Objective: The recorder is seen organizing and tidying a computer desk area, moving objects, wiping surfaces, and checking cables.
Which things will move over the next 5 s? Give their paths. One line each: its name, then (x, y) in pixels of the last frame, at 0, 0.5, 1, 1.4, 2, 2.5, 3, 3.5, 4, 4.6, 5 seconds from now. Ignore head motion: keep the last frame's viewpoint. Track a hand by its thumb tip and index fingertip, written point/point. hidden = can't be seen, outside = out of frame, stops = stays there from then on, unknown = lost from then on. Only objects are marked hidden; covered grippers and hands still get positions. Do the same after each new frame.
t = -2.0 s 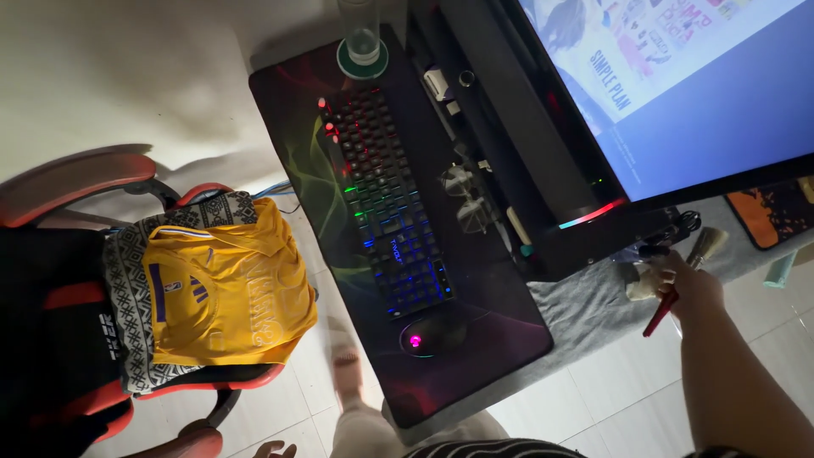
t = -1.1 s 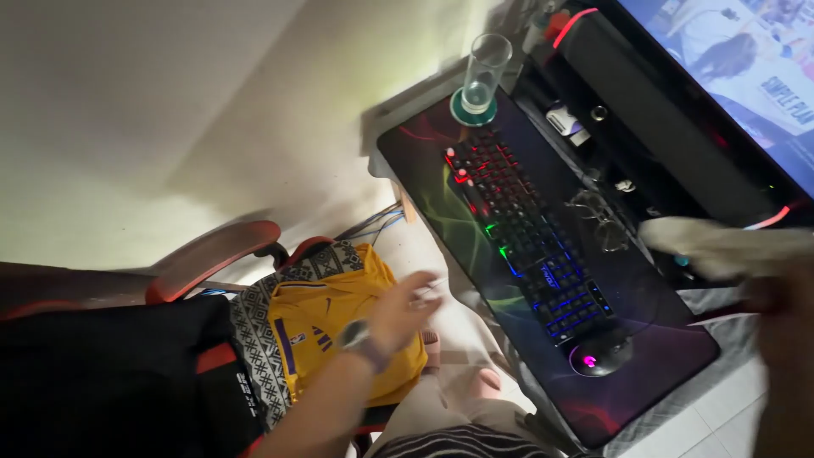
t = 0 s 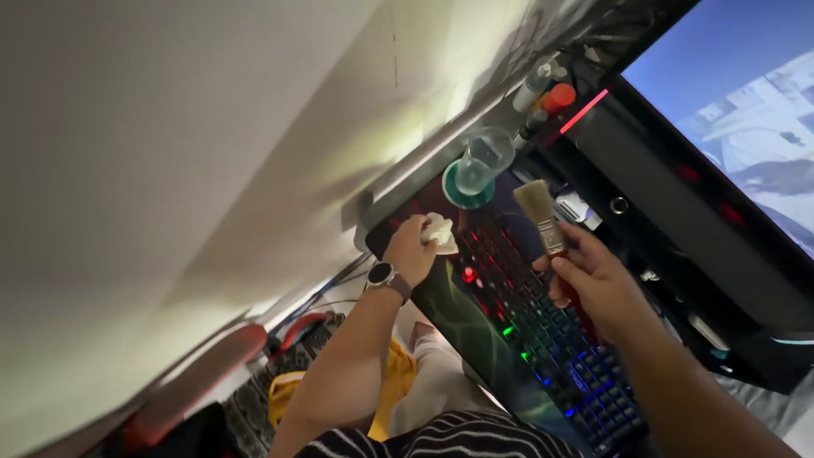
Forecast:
paintbrush with red handle: (555, 248) (573, 219) (591, 217) (605, 256) (607, 243) (600, 314) (598, 325) (567, 317) (563, 317) (589, 313) (578, 323)
crumpled white tissue: (440, 234) (434, 222) (462, 187) stops
orange-red capped bottle: (557, 98) (557, 98) (557, 98) (568, 95) (587, 47) (594, 221) (585, 227) (577, 231) stops
left hand: (434, 240)/(427, 222) (426, 212)/(433, 177) (573, 60)/(596, 43) (553, 100)/(573, 88) (568, 68)/(592, 21) (581, 226)/(603, 199) (587, 244)/(617, 210) (492, 190)/(459, 129) (498, 191)/(477, 153) (492, 133)/(505, 104) (524, 118)/(536, 103)
right hand: (558, 263)/(555, 226) (573, 239)/(569, 214) (587, 250)/(592, 214) (612, 293)/(610, 257) (613, 284)/(592, 269) (610, 350)/(595, 346) (607, 362)/(595, 359) (583, 356)/(570, 351) (580, 356)/(564, 353) (615, 364)/(592, 354) (602, 369)/(584, 361)

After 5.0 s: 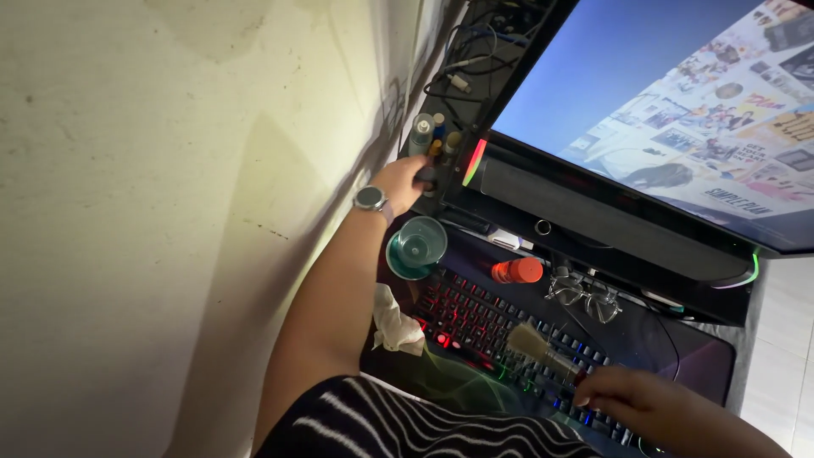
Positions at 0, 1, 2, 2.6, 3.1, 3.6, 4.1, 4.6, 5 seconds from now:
paintbrush with red handle: (557, 364) (557, 371) (561, 365) (554, 367) (568, 397) (572, 397) (575, 380) (582, 364) (573, 354)
small dark bottle with clear cap: (430, 181) hidden (488, 257) stops
clear spray bottle with pale label: (420, 135) (420, 135) hidden (421, 147) (585, 313) (562, 302) (545, 294) stops
left hand: (424, 186)/(429, 167) (489, 271)/(487, 247) (426, 153)/(434, 111) (424, 168)/(424, 127) (567, 331)/(600, 289) (546, 320)/(574, 287) (463, 132)/(463, 111) (436, 149)/(433, 138) (432, 149)/(431, 127)
right hand: (595, 407)/(577, 401) (596, 411)/(576, 408) (606, 411)/(586, 408) (599, 413)/(579, 411) (606, 443)/(589, 439) (614, 444)/(595, 443) (630, 426)/(615, 430) (627, 414)/(619, 416) (619, 403)/(605, 398)

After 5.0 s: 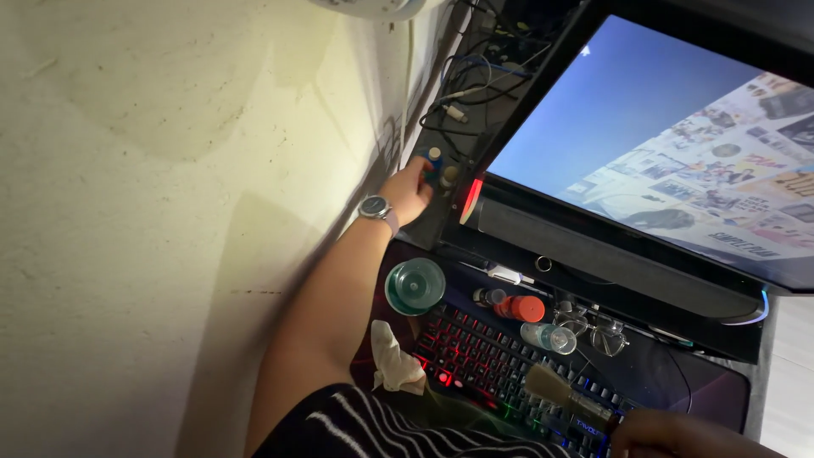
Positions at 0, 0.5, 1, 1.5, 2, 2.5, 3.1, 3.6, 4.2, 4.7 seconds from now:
paintbrush with red handle: (580, 405) (589, 413) (584, 410) (587, 430) (593, 439) (591, 436) (601, 430) (603, 415) (567, 343) (408, 193)
small yellow bottle: (426, 180) (416, 180) (403, 179) hidden hidden hidden (518, 243) (514, 246) (514, 246) hidden
small bottle with beige cap: (449, 177) (453, 177) (419, 175) (538, 256) (544, 259) (544, 259) (544, 259) (544, 259) (544, 259) hidden
small blue bottle with white cap: (434, 159) (434, 159) (434, 159) (434, 159) (434, 159) (434, 159) (434, 159) (436, 158) (436, 159) (392, 216)
left hand: (430, 189)/(428, 166) (447, 191)/(449, 173) (432, 187)/(418, 177) (531, 263)/(524, 251) (525, 260)/(521, 232) (523, 249)/(526, 238) (526, 257)/(522, 227) (435, 171)/(444, 148) (434, 169)/(431, 150) (400, 226)/(387, 200)
right hand: outside/(616, 454) outside outside outside outside outside outside outside (623, 388)/(583, 356) (384, 202)/(399, 191)

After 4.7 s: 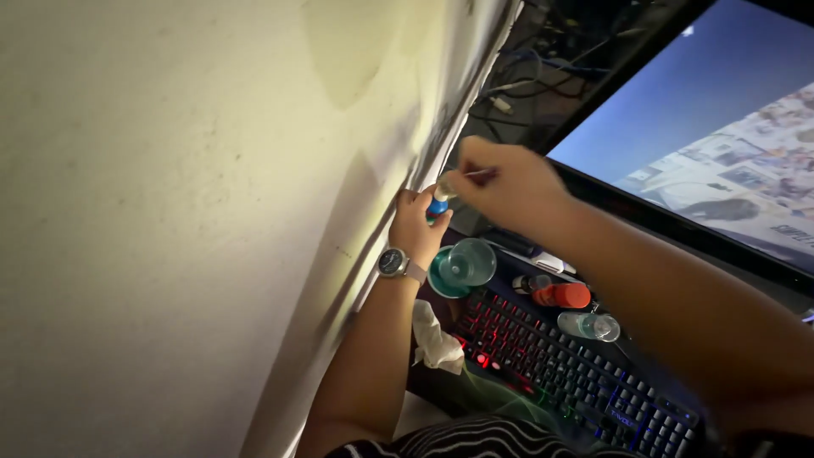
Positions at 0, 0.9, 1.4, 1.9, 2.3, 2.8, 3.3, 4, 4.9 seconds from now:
paintbrush with red handle: (476, 176) (483, 112) (486, 92) (473, 122) (462, 145) (457, 156) (455, 166) (459, 138) (467, 112)
small blue bottle with white cap: (438, 204) (398, 265) stops
left hand: (449, 212)/(438, 187) (409, 273)/(391, 242) (403, 280)/(387, 247) stops
right hand: (452, 183)/(465, 174) (444, 144)/(446, 145) (472, 110)/(479, 112) (463, 127)/(468, 127) (456, 158)/(464, 163) (443, 166)/(444, 171) (439, 179)/(442, 185) (453, 151)/(458, 151) (458, 104)/(461, 100)

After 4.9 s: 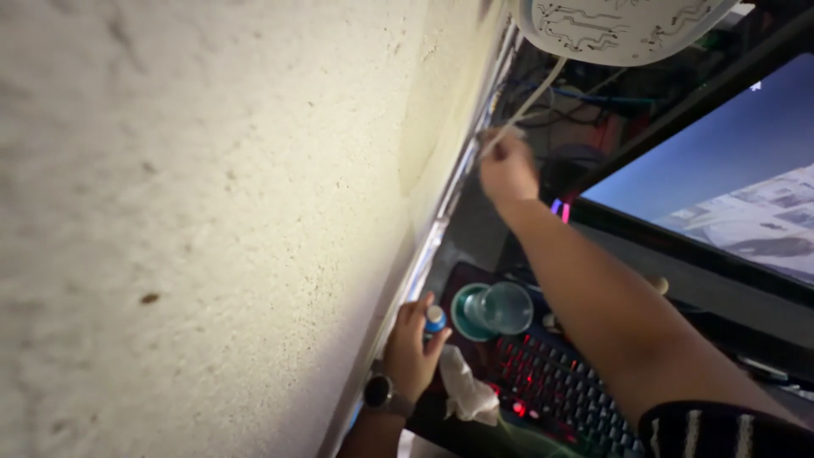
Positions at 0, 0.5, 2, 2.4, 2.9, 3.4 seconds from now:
paintbrush with red handle: (499, 150) hidden (506, 156) (503, 161) (501, 167) (498, 171)
right hand: (488, 143)/(491, 139) (522, 122)/(533, 123) (497, 154)/(507, 160) (496, 155)/(501, 156) (493, 169)/(499, 168) (489, 180)/(494, 180)

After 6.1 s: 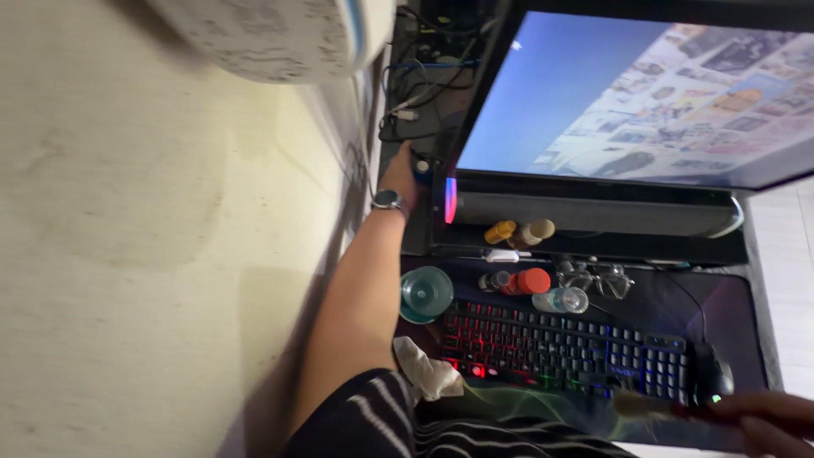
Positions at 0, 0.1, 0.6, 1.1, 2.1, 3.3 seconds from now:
paintbrush with red handle: (680, 411) (680, 402) (675, 347) (681, 379) (549, 250) (686, 298)
orange-red capped bottle: (528, 281) (528, 281) (533, 272) (539, 261) (419, 183) (417, 193)
left hand: (423, 190)/(408, 139) (421, 191)/(401, 148) (574, 326)/(579, 276) (540, 298)/(543, 277) (405, 197)/(408, 178) (558, 317)/(564, 297)
right hand: (772, 420)/(748, 402) (747, 416)/(726, 400) (718, 357)/(696, 339) (704, 381)/(691, 366) (588, 240)/(576, 231) (729, 274)/(715, 280)

